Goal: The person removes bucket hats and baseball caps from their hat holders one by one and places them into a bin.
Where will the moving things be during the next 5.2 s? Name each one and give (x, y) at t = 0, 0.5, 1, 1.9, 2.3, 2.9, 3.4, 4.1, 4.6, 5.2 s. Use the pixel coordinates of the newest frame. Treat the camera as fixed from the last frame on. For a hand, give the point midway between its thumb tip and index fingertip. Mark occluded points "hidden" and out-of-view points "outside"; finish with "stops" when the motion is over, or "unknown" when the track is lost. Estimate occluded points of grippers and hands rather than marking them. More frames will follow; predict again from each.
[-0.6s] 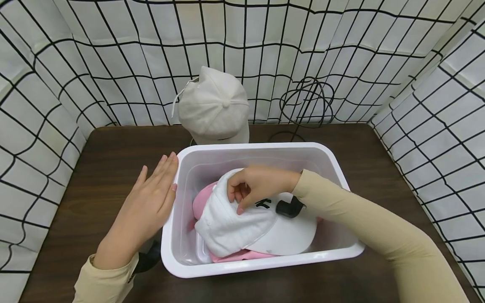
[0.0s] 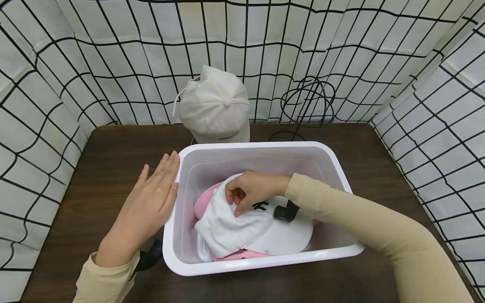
right hand: (226, 209) (226, 210) (226, 210) (223, 203) (222, 199) (224, 166) (230, 132) (228, 108) (224, 102) (218, 104)

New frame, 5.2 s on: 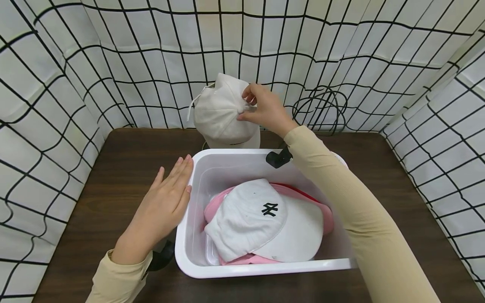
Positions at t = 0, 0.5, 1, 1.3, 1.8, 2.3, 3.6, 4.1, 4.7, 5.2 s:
cream baseball cap with COLORADO lettering: (227, 112) (227, 111) (227, 108) (227, 105) (226, 103) (225, 102) (239, 86) (260, 78) (275, 124) (293, 185)
right hand: (232, 110) (232, 111) (234, 102) (235, 96) (232, 87) (228, 81) (250, 50) (277, 31) (293, 74) (294, 135)

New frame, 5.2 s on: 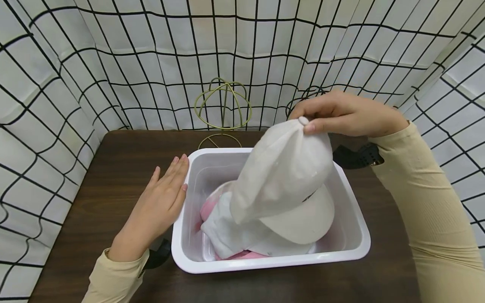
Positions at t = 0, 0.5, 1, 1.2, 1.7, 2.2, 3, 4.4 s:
cream baseball cap with COLORADO lettering: (285, 181) (267, 214) (255, 218) (254, 220) (250, 221) (252, 218) (258, 218) hidden
right hand: (286, 133) (243, 177) (210, 190) (206, 191) (199, 194) (204, 187) (249, 187) unknown

